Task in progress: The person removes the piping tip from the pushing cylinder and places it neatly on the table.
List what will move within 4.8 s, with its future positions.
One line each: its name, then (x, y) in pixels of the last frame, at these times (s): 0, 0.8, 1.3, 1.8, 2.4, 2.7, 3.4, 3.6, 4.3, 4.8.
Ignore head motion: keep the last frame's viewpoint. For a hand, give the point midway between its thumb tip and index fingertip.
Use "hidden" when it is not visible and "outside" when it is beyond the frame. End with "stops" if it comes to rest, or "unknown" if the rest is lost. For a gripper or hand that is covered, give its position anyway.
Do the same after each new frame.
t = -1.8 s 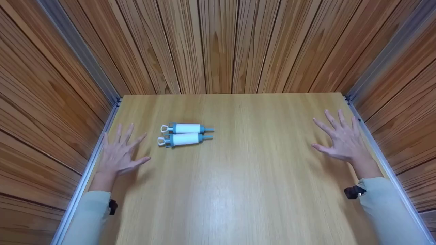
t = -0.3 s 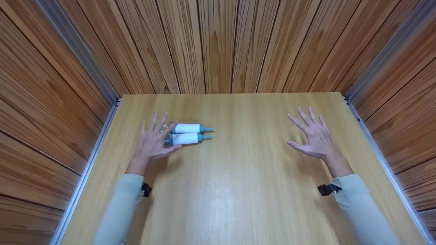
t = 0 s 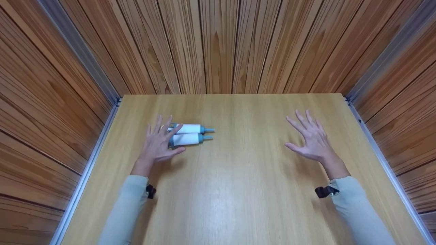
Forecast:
white piping syringe cylinder: (184, 140) (184, 140) (185, 139) (185, 143) (185, 144) (185, 144) (185, 143) (186, 144) (193, 143) (201, 142)
blue piping tip: (204, 138) (204, 138) (204, 138) (205, 143) (206, 141) (206, 141) (206, 140) (207, 140) (214, 142) (224, 142)
left hand: (187, 137) (191, 145) (190, 145) (188, 146) (185, 146) (185, 146) (185, 146) (186, 146) (192, 146) (199, 145)

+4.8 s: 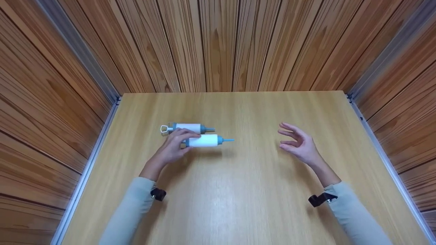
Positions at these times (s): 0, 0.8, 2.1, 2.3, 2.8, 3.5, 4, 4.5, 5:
white piping syringe cylinder: (201, 141) (212, 139) (230, 136) (232, 136) (234, 137) stops
blue piping tip: (224, 140) (236, 139) (255, 137) (257, 137) stops
left hand: (200, 143) (211, 141) (228, 138) (230, 138) (232, 140) (230, 141) stops
right hand: (285, 136) (276, 138) (261, 138) (259, 139) (257, 140) (258, 139) (259, 137) (257, 139) (256, 141)

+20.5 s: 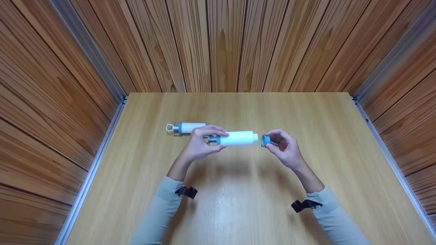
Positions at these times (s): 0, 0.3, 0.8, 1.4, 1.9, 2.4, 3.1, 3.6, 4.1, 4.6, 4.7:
white piping syringe cylinder: (235, 138) (235, 134) (233, 134) (226, 137) (225, 139) stops
left hand: (230, 141) (231, 136) (230, 136) (224, 138) (223, 141) (224, 143) (221, 143) (221, 142) (221, 140) (219, 137) (219, 136)

